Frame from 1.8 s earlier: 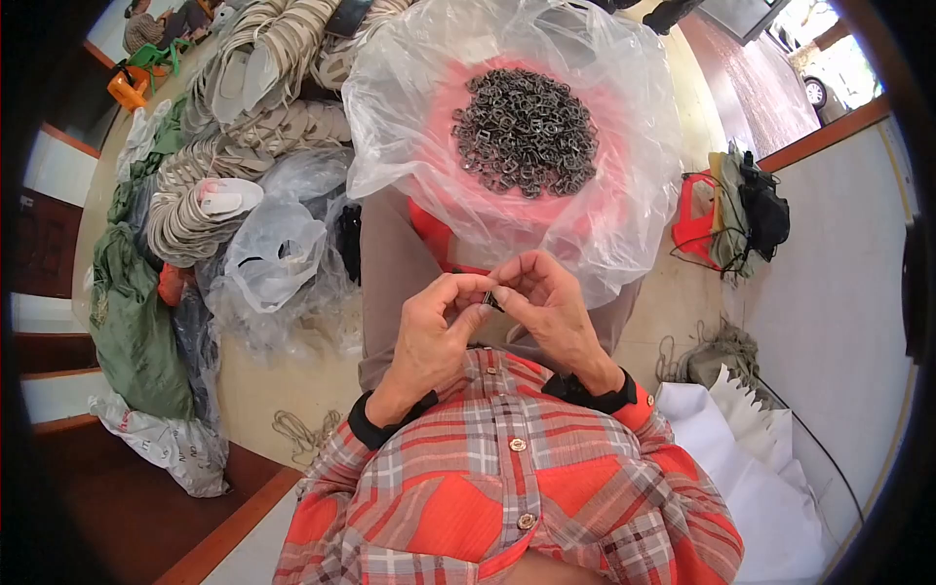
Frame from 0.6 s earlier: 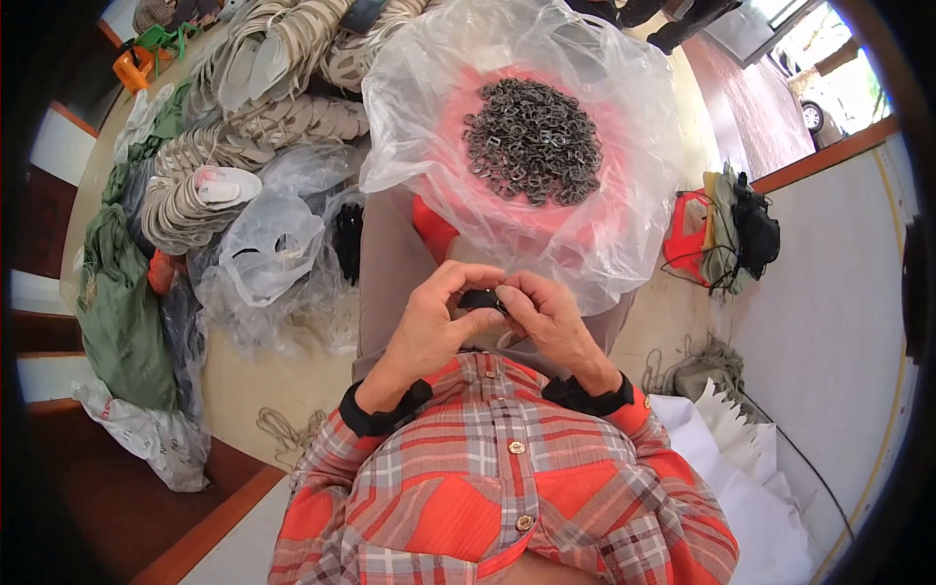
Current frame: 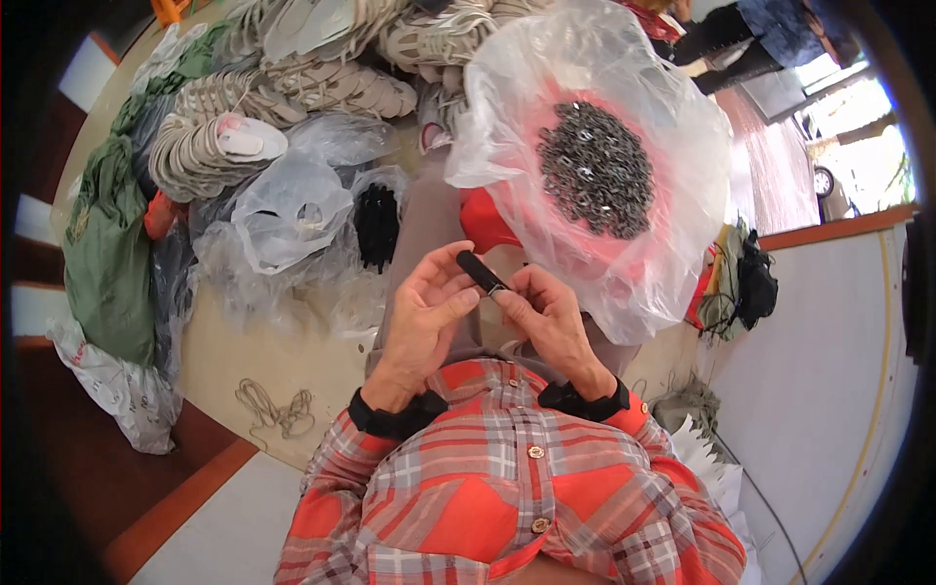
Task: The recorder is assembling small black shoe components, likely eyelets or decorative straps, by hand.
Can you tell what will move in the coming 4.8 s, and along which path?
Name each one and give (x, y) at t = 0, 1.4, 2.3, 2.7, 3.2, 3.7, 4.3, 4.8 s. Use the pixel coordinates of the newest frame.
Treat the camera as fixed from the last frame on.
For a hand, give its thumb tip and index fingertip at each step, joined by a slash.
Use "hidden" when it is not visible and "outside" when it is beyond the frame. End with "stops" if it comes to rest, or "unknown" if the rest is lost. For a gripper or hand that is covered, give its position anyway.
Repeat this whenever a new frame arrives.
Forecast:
short black strap: hidden hidden hidden (639, 154) (580, 344) (599, 349) (601, 303) (606, 268)
small metal buckle: hidden hidden hidden hidden hidden hidden (590, 211) (588, 247)
left hand: (475, 284)/(470, 245) (317, 236)/(317, 236) (280, 232)/(284, 242) (369, 337)/(383, 313) (584, 324)/(578, 328) (570, 183)/(569, 173) (581, 203)/(587, 207) (584, 244)/(587, 238)
right hand: (500, 296)/(498, 290) (453, 291)/(448, 291) (439, 303)/(433, 300) (393, 349)/(382, 316) (597, 372)/(596, 337) (603, 368)/(601, 347) (608, 302)/(599, 278) (608, 268)/(604, 245)

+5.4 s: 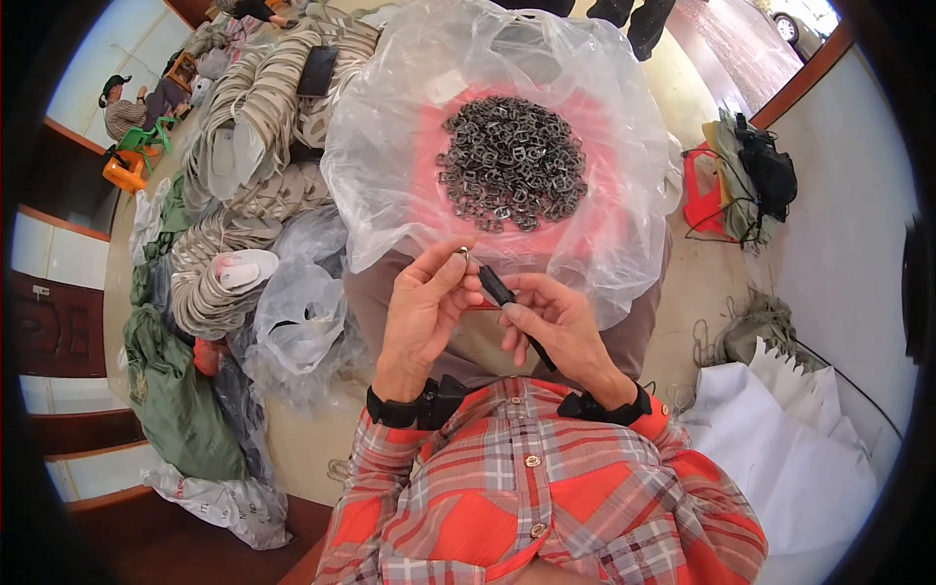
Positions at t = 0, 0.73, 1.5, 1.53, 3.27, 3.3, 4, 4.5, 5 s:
short black strap: (505, 297) (502, 302) (496, 318) (496, 319) (492, 307) (492, 309) hidden hidden hidden
small metal buckle: (465, 254) (488, 288) (506, 319) (501, 321) hidden hidden hidden hidden hidden
left hand: (454, 252)/(469, 239) (492, 294)/(491, 273) (507, 336)/(506, 310) (506, 336)/(505, 309) (499, 324)/(492, 317) (500, 326)/(495, 317) (502, 328)/(499, 313) (510, 312)/(512, 296) (511, 314)/(521, 306)
right hand: (514, 307)/(502, 283) (514, 316)/(512, 286) (533, 332)/(528, 315) (532, 332)/(529, 320) (493, 325)/(501, 312) (496, 326)/(502, 311) (496, 322)/(513, 317) (505, 317)/(519, 307) (510, 317)/(525, 306)

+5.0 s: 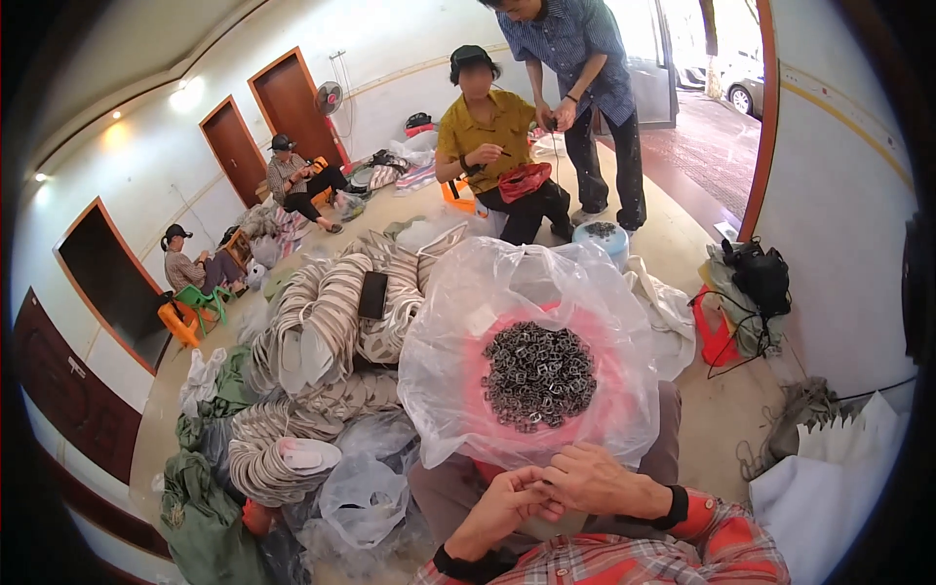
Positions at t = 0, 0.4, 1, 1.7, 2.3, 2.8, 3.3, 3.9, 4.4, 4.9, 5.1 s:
short black strap: hidden (561, 470) (562, 469) (564, 468) (551, 487) (538, 493) (526, 499) (540, 493) (548, 493) (525, 518) (490, 511)
small metal buckle: hidden hidden hidden (559, 475) (547, 494) (539, 493) (531, 493) (534, 494) (545, 493) (516, 507) (505, 512)
left hand: (546, 488)/(554, 481) (555, 480)/(562, 477) (548, 478)/(555, 474) (556, 477)/(561, 469) (544, 494)/(545, 491) (536, 501)/(533, 492) (525, 503)/(524, 487) (535, 500)/(535, 484) (544, 500)/(545, 484) (540, 528)/(539, 506) (486, 521)/(471, 498)
right hand: (546, 490)/(556, 481) (556, 486)/(567, 476) (551, 474)/(565, 469) (566, 444)/(559, 470) (555, 463)/(559, 488) (533, 512)/(541, 508) (533, 499)/(538, 483) (545, 486)/(536, 488) (553, 489)/(553, 479) (535, 513)/(537, 499) (503, 507)/(510, 493)

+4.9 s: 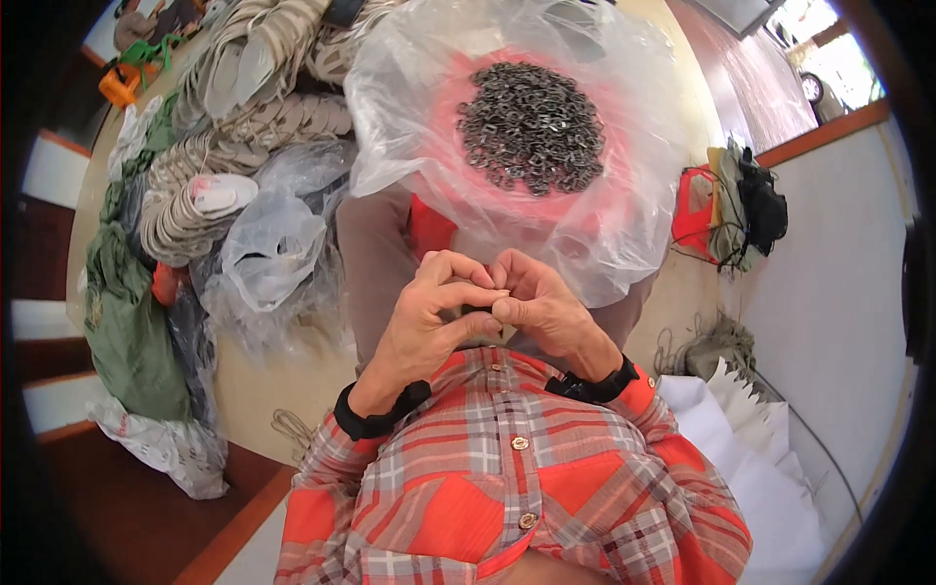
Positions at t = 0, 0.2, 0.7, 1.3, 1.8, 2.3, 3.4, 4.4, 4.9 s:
short black strap: (477, 309) (429, 285) (371, 282) (350, 231) hidden hidden hidden hidden hidden
small metal buckle: (467, 288) (450, 291) (381, 288) hidden hidden hidden hidden hidden hidden
short black strap: hidden hidden hidden hidden hidden hidden (529, 253) (572, 234) (559, 226)
small metal buckle: hidden hidden hidden hidden hidden hidden hidden (499, 123) (519, 178)
left hand: (491, 329)/(500, 296) (422, 298)/(406, 259) (367, 283)/(376, 287) (350, 228)/(347, 232) (338, 255)/(334, 251) (308, 267)/(299, 261) (487, 252)/(495, 241) (494, 119)/(500, 111) (511, 168)/(523, 159)
right hand: (495, 306)/(498, 285) (450, 283)/(461, 265) (387, 290)/(392, 293) (413, 293)/(414, 295) (418, 286)/(420, 289) (404, 296)/(410, 301) (540, 270)/(526, 251) (576, 234)/(561, 220) (566, 233)/(557, 213)

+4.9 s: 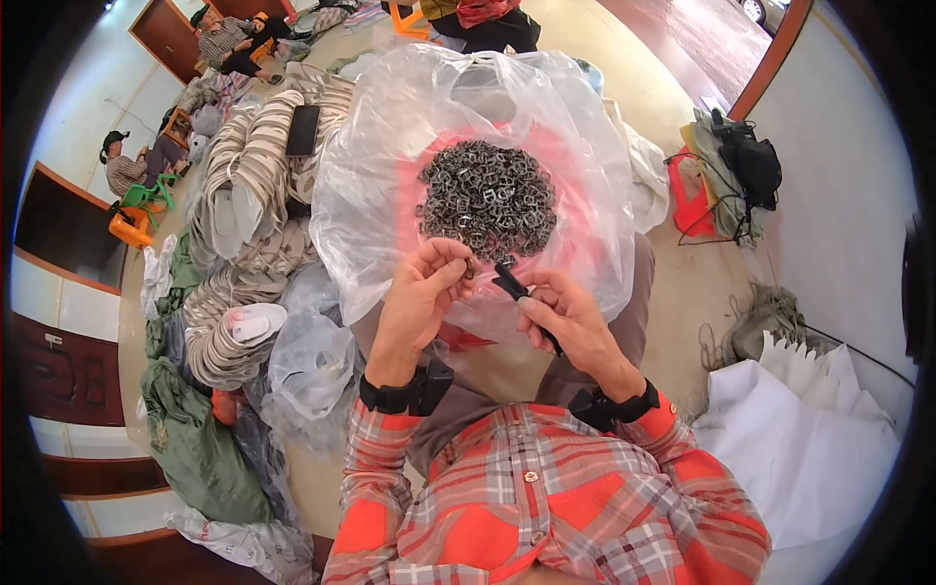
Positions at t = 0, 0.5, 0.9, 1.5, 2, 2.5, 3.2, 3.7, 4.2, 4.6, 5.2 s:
short black strap: (522, 295) (504, 324) (501, 341) (502, 338) (501, 324) (524, 309) (518, 317) (522, 315) (534, 316) (522, 325) (514, 326)
small metal buckle: (471, 268) (481, 313) (502, 333) (516, 338) (515, 331) (515, 324) hidden hidden (526, 328) (517, 335) (507, 336)
left hand: (461, 262)/(470, 249) (481, 325)/(488, 298) (498, 343)/(502, 319) (507, 350)/(509, 325) (507, 327)/(501, 309) (513, 333)/(508, 310) (511, 332)/(513, 319) (511, 334)/(519, 322) (521, 326)/(525, 318) (516, 337)/(515, 331) (505, 338)/(505, 333)
right hand: (528, 301)/(519, 283) (526, 326)/(508, 317) (519, 336)/(515, 316) (523, 343)/(525, 340) (511, 332)/(516, 312) (526, 311)/(529, 304) (514, 332)/(521, 319) (510, 332)/(522, 320) (525, 305)/(537, 310) (531, 293)/(532, 313) (511, 311)/(519, 327)

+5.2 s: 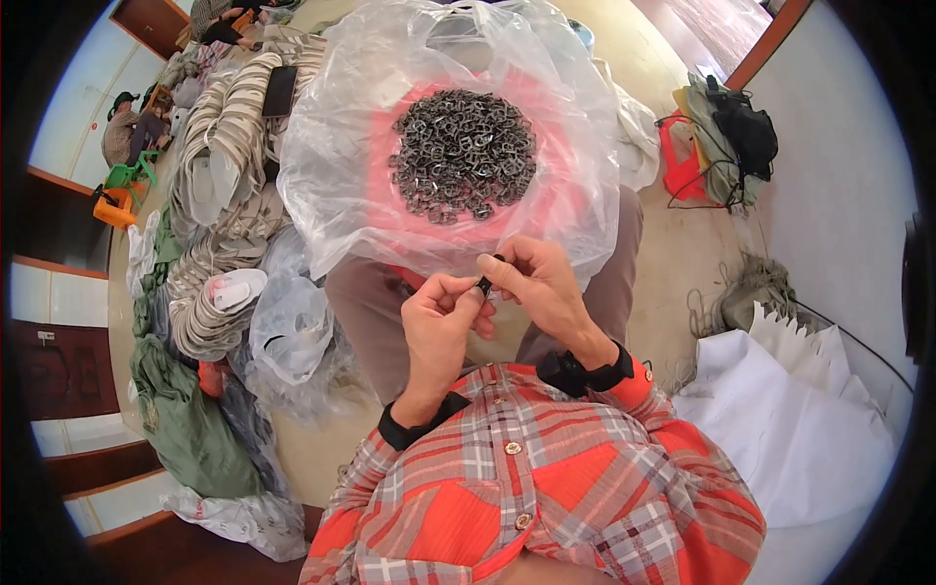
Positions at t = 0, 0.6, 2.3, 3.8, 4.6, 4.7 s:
short black strap: (488, 276) (483, 283) (453, 324) (455, 314) (459, 326) (459, 326)
small metal buckle: (481, 287) (478, 292) hidden (471, 305) hidden hidden
left hand: (479, 289)/(479, 284) (478, 296)/(477, 286) (462, 316)/(462, 288) (475, 322)/(462, 299) (480, 337)/(475, 311) (480, 338)/(476, 312)
right hand: (484, 260)/(493, 277) (482, 257)/(495, 274) (476, 310)/(486, 288) (468, 288)/(466, 293) (479, 321)/(479, 300) (480, 321)/(479, 301)

